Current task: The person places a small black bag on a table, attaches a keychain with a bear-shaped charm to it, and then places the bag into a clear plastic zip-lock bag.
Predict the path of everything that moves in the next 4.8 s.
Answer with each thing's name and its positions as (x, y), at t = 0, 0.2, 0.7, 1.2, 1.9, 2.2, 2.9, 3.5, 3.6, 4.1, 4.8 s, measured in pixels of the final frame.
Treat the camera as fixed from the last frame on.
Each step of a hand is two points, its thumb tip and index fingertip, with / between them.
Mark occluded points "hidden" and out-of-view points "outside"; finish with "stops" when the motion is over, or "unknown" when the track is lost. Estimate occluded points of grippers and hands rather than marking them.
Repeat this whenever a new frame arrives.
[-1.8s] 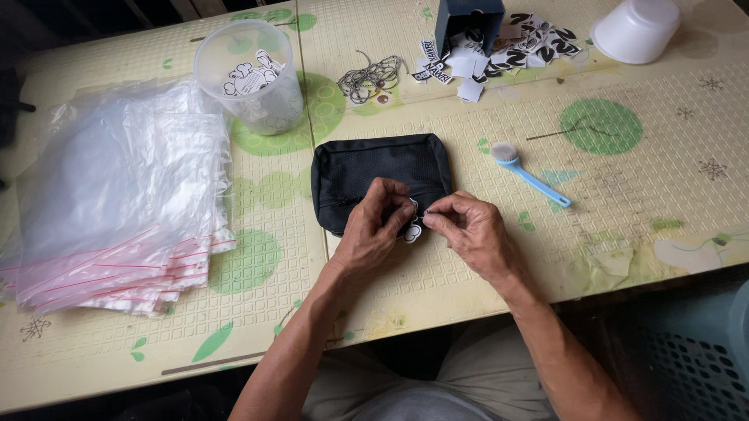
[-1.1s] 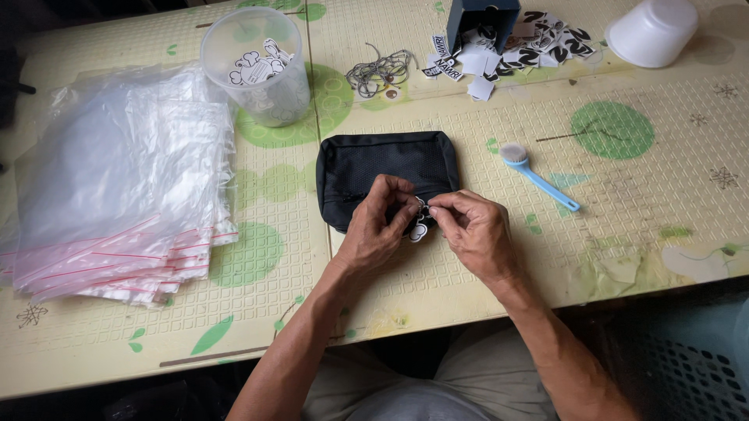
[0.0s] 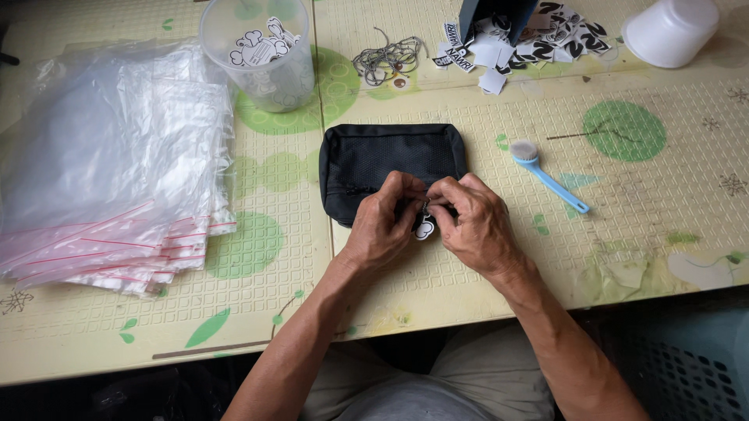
bear-like skull and bones charm tag with string: (423, 219) (422, 218) (425, 219) (423, 221) (420, 222) (420, 224) (419, 220) (418, 214) (418, 214) (433, 195) (427, 193)
left hand: (420, 204)/(422, 189) (418, 205)/(416, 187) (418, 213)/(414, 188) (416, 210)/(408, 182) (414, 209)/(403, 182) (420, 211)/(407, 185) (442, 239)/(432, 203) (441, 242)/(429, 187) (438, 242)/(430, 186) (425, 240)/(448, 205) (437, 222)/(445, 209)
right hand: (431, 206)/(430, 200) (429, 205)/(433, 200) (431, 205)/(436, 200) (423, 204)/(421, 201) (430, 201)/(422, 196) (425, 210)/(419, 204) (448, 209)/(449, 205) (456, 223)/(455, 223) (456, 223)/(455, 224) (452, 225)/(451, 224) (451, 225)/(448, 223)

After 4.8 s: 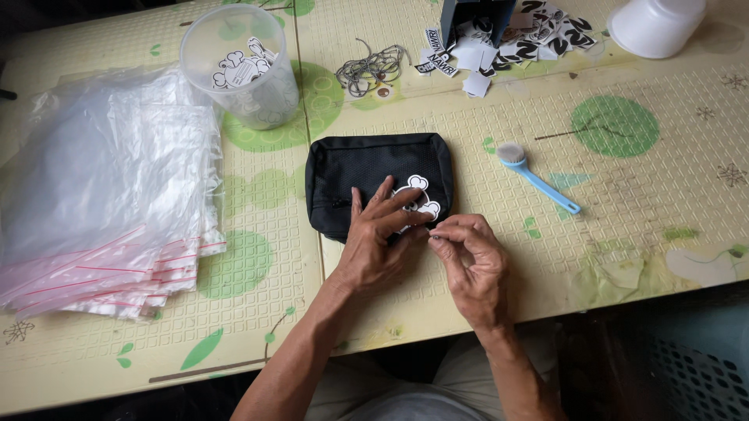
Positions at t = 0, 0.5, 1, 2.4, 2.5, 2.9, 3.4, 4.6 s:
bear-like skull and bones charm tag with string: (412, 203) (410, 204) (406, 202) (401, 219) stops
left hand: (424, 232)/(431, 219) (418, 235)/(426, 224) (425, 227)/(424, 221) (370, 181)/(361, 166) (370, 182)/(359, 162) (352, 169)/(351, 162) (356, 178)/(357, 170) (341, 172)/(338, 161)
right hand: (435, 236)/(431, 234) (418, 240)/(416, 243) (464, 79)/(466, 72) (374, 163)/(366, 163) (374, 165)/(363, 160) (386, 174)/(386, 159) (388, 171)/(387, 165) (377, 178)/(377, 163)

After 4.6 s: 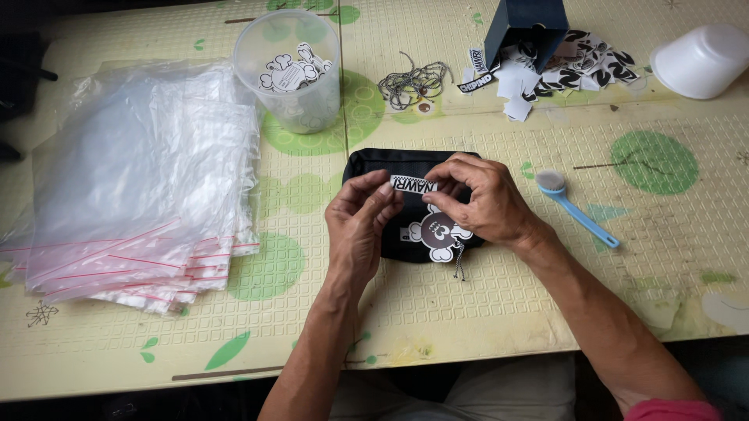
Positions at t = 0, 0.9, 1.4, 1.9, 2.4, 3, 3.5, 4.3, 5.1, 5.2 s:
small black zippered pouch: (413, 206) (417, 209) (429, 223) (431, 221) (466, 227) stops
white NAWRI sticker: (413, 185) (440, 223) stops
clear zip-lock bag with red seal line: hidden hidden hidden (160, 203) (236, 238) (303, 258) (305, 265) (312, 232) stops
left hand: (389, 185)/(384, 174) (357, 212)/(354, 182) (336, 204)/(323, 182) (138, 221)/(138, 218) (241, 198)/(246, 208) (344, 335)/(341, 269) (308, 309)/(319, 309) (377, 158)/(356, 141) (402, 231)/(379, 219) (387, 230)/(381, 223)
right hand: (424, 195)/(427, 180) (480, 190)/(486, 178) (488, 239)/(492, 223) (491, 235)/(496, 221) (529, 244)/(535, 230) (534, 247)/(537, 234) (409, 309)/(419, 278) (381, 300)/(388, 270) (375, 287)/(388, 272) (381, 286)/(392, 271)

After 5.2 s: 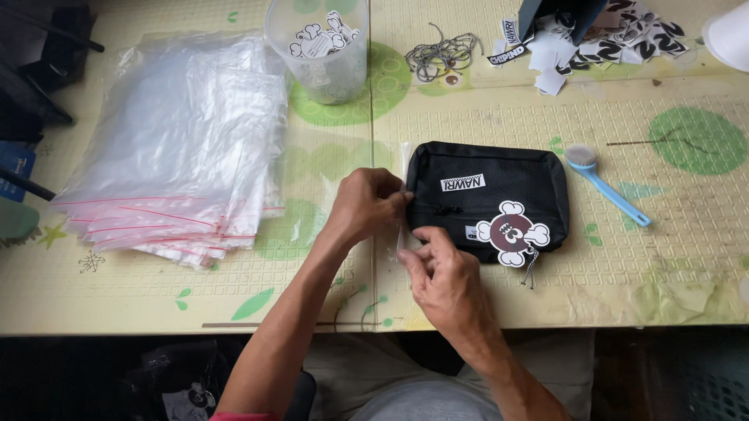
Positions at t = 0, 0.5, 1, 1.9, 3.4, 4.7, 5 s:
small black zippered pouch: (487, 201) (487, 201) (485, 199) (485, 195) (475, 201) (421, 197) (456, 206)
clear zip-lock bag with red seal line: (339, 199) (331, 198) (330, 199) (340, 198) (333, 186) (327, 183) (358, 187)
left hand: (410, 198)/(403, 192) (406, 201)/(388, 190) (393, 188)/(385, 162) (432, 200)/(419, 179) (417, 192)/(411, 169) (409, 184)/(405, 166) (445, 191)/(440, 174)
right hand: (401, 250)/(413, 237) (405, 190)/(397, 180) (418, 206)/(422, 196) (464, 242)/(456, 242) (448, 233)/(434, 238) (480, 206)/(495, 185) (521, 216)/(539, 196)

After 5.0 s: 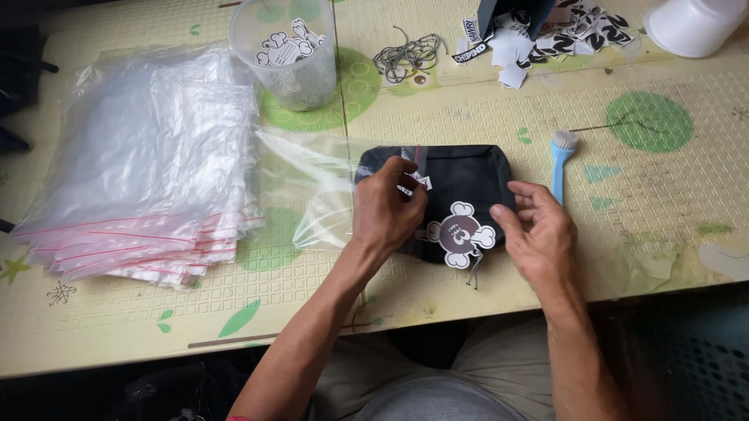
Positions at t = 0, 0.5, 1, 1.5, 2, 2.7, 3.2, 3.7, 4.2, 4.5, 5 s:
small black zippered pouch: (434, 201) (407, 195) (391, 195) (419, 195) (420, 196) (416, 196) (414, 195) (390, 196) (409, 189) (410, 192) (417, 189)
bear-like skull and bones charm tag with string: (460, 234) (460, 234) (460, 234) (466, 217) (460, 212) (447, 203) (440, 197) (419, 203) (447, 202) (467, 212) (478, 214)
clear zip-lock bag with red seal line: (337, 191) (333, 191) (322, 192) (348, 197) (350, 198) (346, 197) (347, 196) (347, 193) (349, 195) stops
left hand: (422, 188)/(416, 171) (420, 185)/(413, 168) (410, 171)/(388, 156) (399, 149)/(401, 144) (427, 146)/(422, 148) (419, 147)/(419, 148) (421, 145)/(423, 146) (424, 141)/(424, 144) (441, 146)/(446, 135) (450, 207)/(442, 189) (437, 212)/(433, 207)
right hand: (497, 205)/(511, 184) (474, 206)/(478, 187) (459, 203)/(461, 183) (478, 221)/(488, 197) (454, 222)/(458, 207) (452, 217)/(466, 204) (464, 231)/(468, 198) (440, 227)/(458, 191) (472, 207)/(485, 189) (471, 210)/(471, 204) (460, 245)/(468, 203)

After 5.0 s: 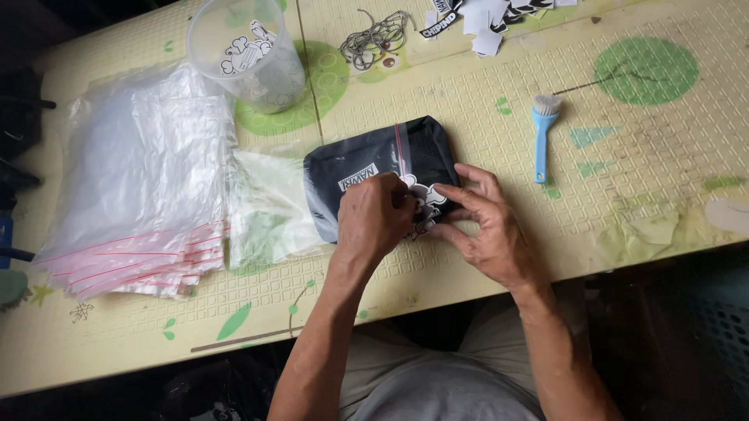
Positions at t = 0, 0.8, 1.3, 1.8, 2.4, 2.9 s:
small black zippered pouch: (382, 180) (360, 186) (357, 196) (380, 188) (367, 188) (345, 194)
bear-like skull and bones charm tag with string: (419, 205) (397, 206) (383, 207) stops
clear zip-lock bag with red seal line: (321, 196) (319, 199) (335, 206) (380, 193) (377, 191) (360, 195)
left hand: (408, 201)/(405, 196) (413, 200)/(407, 198) (439, 198)/(432, 197) (479, 198)/(466, 181) (284, 204)/(270, 200) (291, 210)/(269, 196)
right hand: (432, 233)/(436, 188) (422, 221)/(425, 180) (433, 216)/(441, 184) (453, 222)/(469, 191) (442, 177)/(464, 162) (436, 184)/(448, 153)

